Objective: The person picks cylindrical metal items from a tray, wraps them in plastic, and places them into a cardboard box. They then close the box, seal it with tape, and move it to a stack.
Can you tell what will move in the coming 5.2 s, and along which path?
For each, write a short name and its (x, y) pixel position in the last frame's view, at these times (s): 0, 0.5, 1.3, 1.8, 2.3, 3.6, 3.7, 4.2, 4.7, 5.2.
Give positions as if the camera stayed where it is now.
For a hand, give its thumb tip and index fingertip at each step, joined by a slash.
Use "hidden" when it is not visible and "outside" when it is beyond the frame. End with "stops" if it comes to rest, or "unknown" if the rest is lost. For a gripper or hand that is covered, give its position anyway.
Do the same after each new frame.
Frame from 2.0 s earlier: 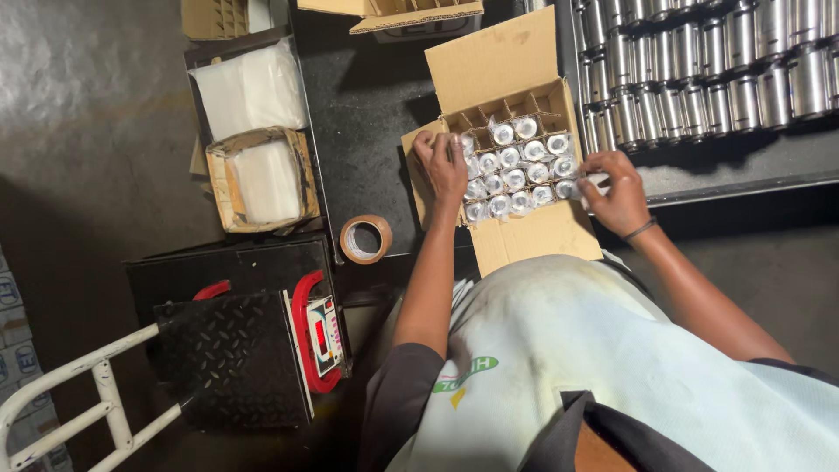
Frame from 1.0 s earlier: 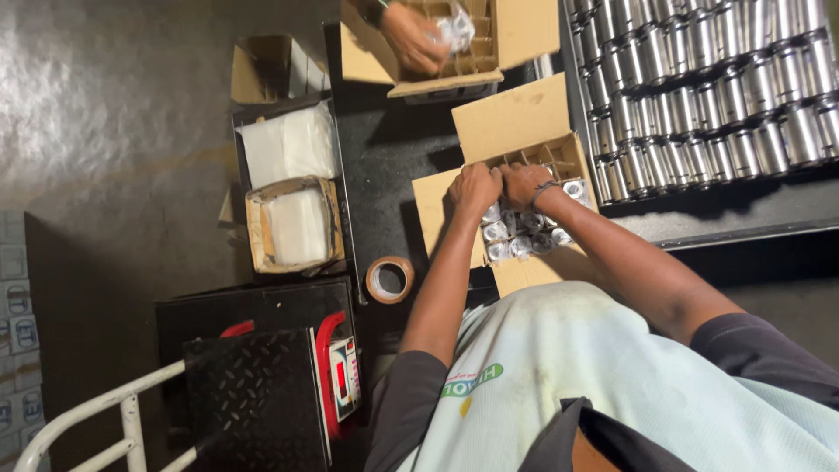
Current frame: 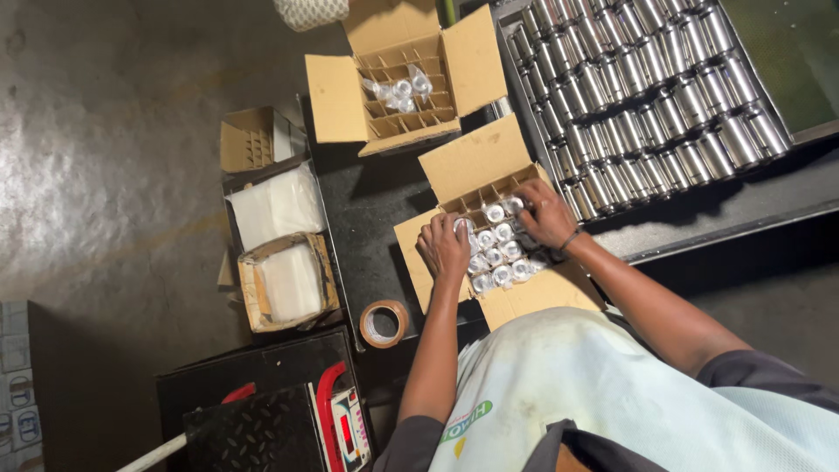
stack of white plastic bags: (290, 282) (290, 282) (290, 282) (290, 282) (290, 282) (286, 279) (275, 278) (421, 257) (499, 264) (560, 283)
left hand: (466, 219)/(457, 213) (460, 217)/(455, 225) (462, 209)/(458, 211) (370, 272)/(370, 270) (315, 283)/(298, 290) (287, 289)/(281, 294) (281, 283)/(275, 285) (418, 277)/(412, 275) (481, 289)/(477, 276) (515, 301)/(515, 260)
right hand: (515, 206)/(509, 185) (511, 208)/(509, 184) (523, 204)/(515, 179) (544, 240)/(541, 212) (554, 243)/(553, 217) (527, 250)/(530, 220) (525, 249)/(528, 220) (473, 285)/(466, 258) (522, 269)/(513, 247) (592, 267)/(553, 238)

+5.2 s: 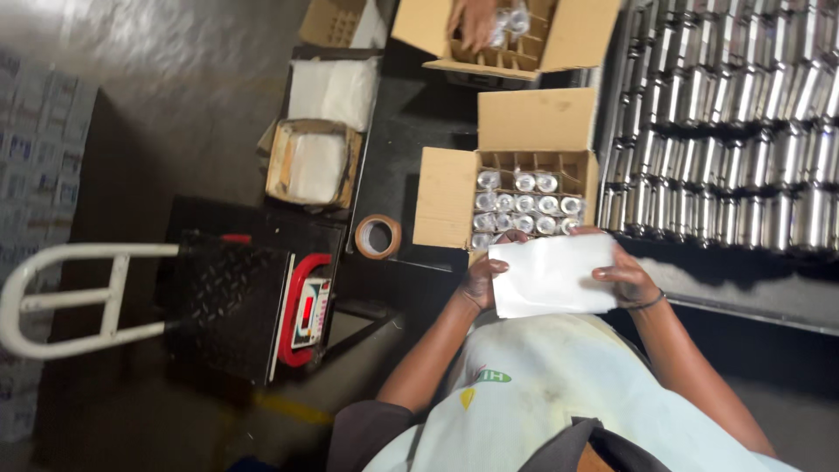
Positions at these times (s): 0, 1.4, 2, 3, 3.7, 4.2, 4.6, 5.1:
stack of white plastic bags: (553, 275) (551, 273) (567, 288) (517, 229) (550, 198) (550, 217) (533, 221) (548, 227)
left hand: (504, 272)/(525, 238) (516, 271)/(515, 240) (520, 281)/(540, 260) (511, 189)/(517, 177) (587, 171)/(582, 178) (586, 192)/(595, 201) (551, 216)/(556, 208) (568, 226)/(562, 230)
right hand: (593, 278)/(572, 236) (582, 281)/(568, 244) (598, 289)/(579, 274) (553, 288)/(542, 252) (548, 217)/(548, 201) (554, 242)/(546, 228) (548, 245)/(560, 239) (609, 240)/(612, 240)

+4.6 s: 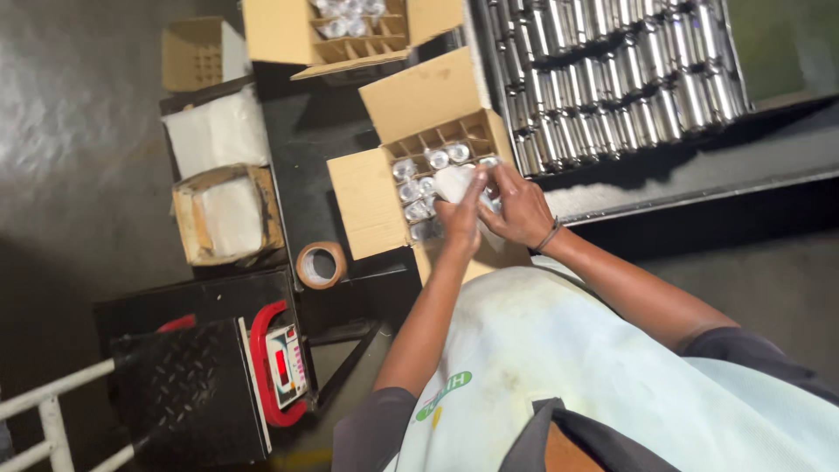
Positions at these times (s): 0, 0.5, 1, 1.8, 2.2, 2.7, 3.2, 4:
stack of white plastic bags: (461, 187) (477, 188) (454, 179) (441, 228) (421, 253) (426, 242) (435, 210) (469, 180)
steel cylinder: hidden hidden (608, 96) (513, 222) (430, 132) (397, 150) stops
clear plastic bag: hidden (545, 206) (473, 168) (499, 216) (428, 121) (401, 146) hidden hidden
clear plastic bag: hidden hidden hidden hidden hidden hidden (481, 194) (494, 171)
left hand: (477, 176)/(479, 167) (496, 179)/(492, 185) (472, 179)/(461, 177) (446, 193)/(452, 197) (410, 216)/(415, 217) (417, 214)/(425, 203) (459, 180)/(458, 175) (485, 174)/(471, 180)
right hand: (484, 204)/(493, 194) (536, 179)/(539, 178) (571, 108)/(603, 92) (496, 209)/(481, 210) (428, 142)/(436, 120) (387, 140)/(404, 121) (480, 182)/(483, 168) (626, 64)/(622, 75)

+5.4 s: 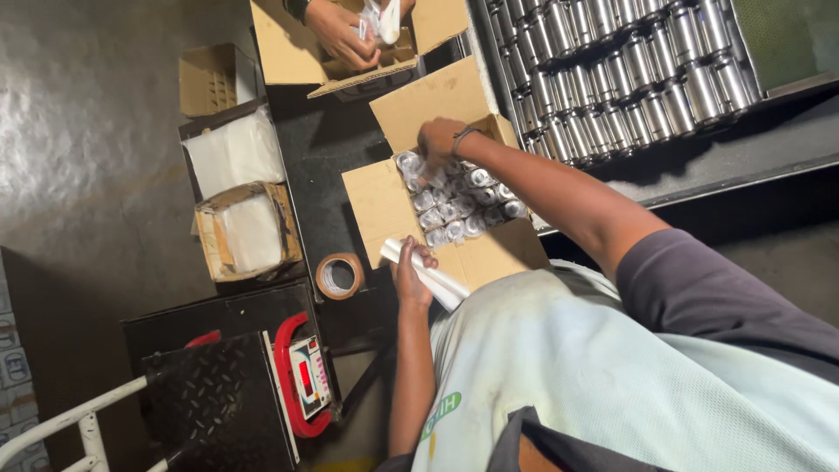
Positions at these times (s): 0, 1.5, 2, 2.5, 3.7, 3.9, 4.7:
stack of white plastic bags: (423, 274) (468, 202) (468, 192) (448, 243) (398, 148) (397, 160) (457, 236)
steel cylinder: hidden hidden (566, 127) (499, 209) (434, 153) stops
clear plastic bag: hidden (505, 194) (499, 170) (479, 211) (433, 154) (432, 156) hidden
left hand: (411, 238)/(416, 241) (482, 196)/(479, 199) (486, 181)/(477, 185) (440, 203)/(447, 214) (425, 148)/(394, 133) (422, 147)/(398, 142) (463, 200)/(468, 195)
right hand: (425, 185)/(419, 163) (528, 182)/(529, 148) (581, 123)/(577, 138) (493, 210)/(484, 201) (425, 152)/(433, 137) (432, 152)/(438, 140) (491, 188)/(494, 185)

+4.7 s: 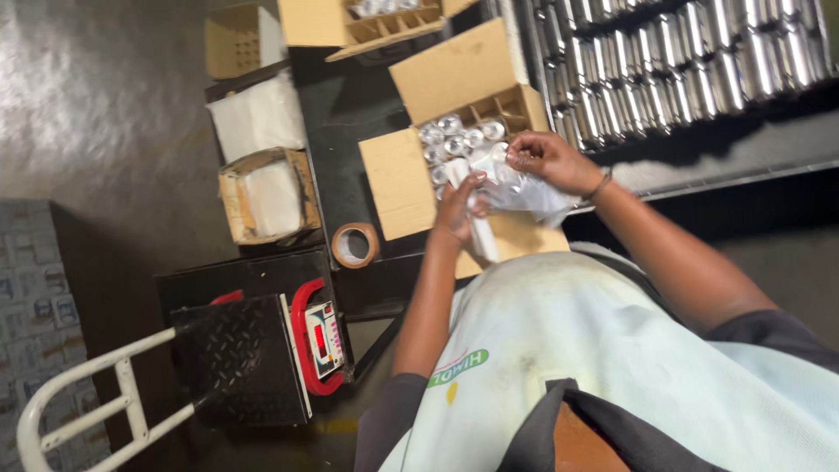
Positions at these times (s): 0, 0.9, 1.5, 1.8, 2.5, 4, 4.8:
stack of white plastic bags: (471, 210) (484, 155) (455, 224) (464, 225) (468, 198) (454, 234) (471, 214)
steel cylinder: hidden (587, 116) (552, 192) (485, 102) (472, 117) stops
steel cylinder: hidden hidden hidden hidden hidden (558, 132) (492, 110)
clear plastic bag: (522, 187) (512, 140) (527, 202) (469, 99) hidden hidden hidden
clear plastic bag: hidden hidden hidden hidden (517, 186) (524, 122) (498, 107)
left hand: (479, 172)/(485, 167) (505, 146)/(486, 144) (452, 181)/(455, 188) (463, 187)/(464, 195) (493, 169)/(492, 168) (446, 194)/(448, 191) (481, 188)/(485, 178)
right hand: (509, 161)/(512, 158) (598, 109)/(587, 123) (550, 204)/(538, 180) (483, 106)/(483, 77) (522, 169)/(531, 155) (550, 151)/(557, 125) (495, 120)/(505, 96)

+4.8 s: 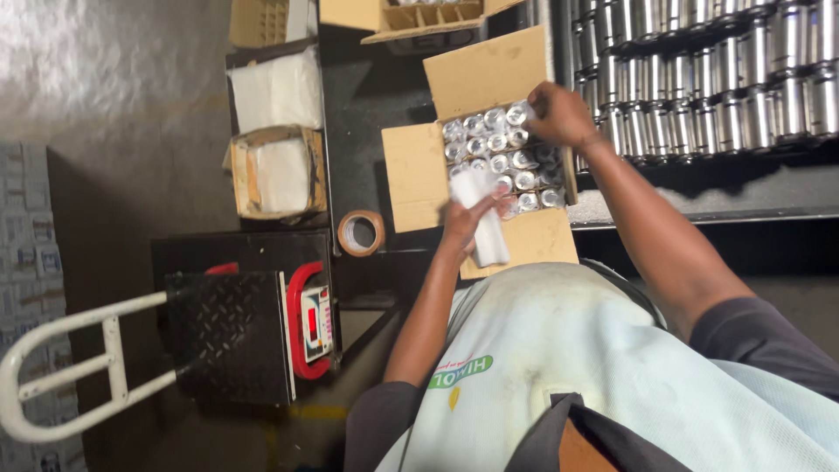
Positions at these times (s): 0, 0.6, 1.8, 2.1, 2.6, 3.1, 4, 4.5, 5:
stack of white plastic bags: (480, 216) (538, 181) (505, 209) (478, 232) (495, 218) (506, 190) (547, 167) (550, 168) (528, 201)
steel cylinder: hidden hidden (554, 218) (569, 167) (547, 122) (543, 130) stops
steel cylinder: hidden hidden hidden hidden hidden hidden (808, 95) (635, 170) (555, 173)
clear plastic bag: hidden (556, 181) (547, 204) (555, 155) (550, 120) hidden hidden hidden hidden
clear plastic bag: hidden hidden hidden hidden hidden (560, 173) (577, 152) (583, 148) (548, 171)
left hand: (494, 192)/(499, 182) (557, 172)/(538, 164) (525, 195)/(522, 174) (487, 197)/(491, 203) (497, 191)/(503, 186) (526, 155)/(523, 157) (563, 165)/(555, 159) (569, 172)/(560, 158) (537, 170)/(545, 171)
right hand: (516, 125)/(530, 103) (555, 196)/(557, 160) (562, 192)/(547, 188) (566, 174)/(568, 153) (540, 131)/(546, 101) (559, 147)/(566, 152) (769, 119)/(800, 111) (664, 167)/(645, 176) (560, 170)/(548, 161)

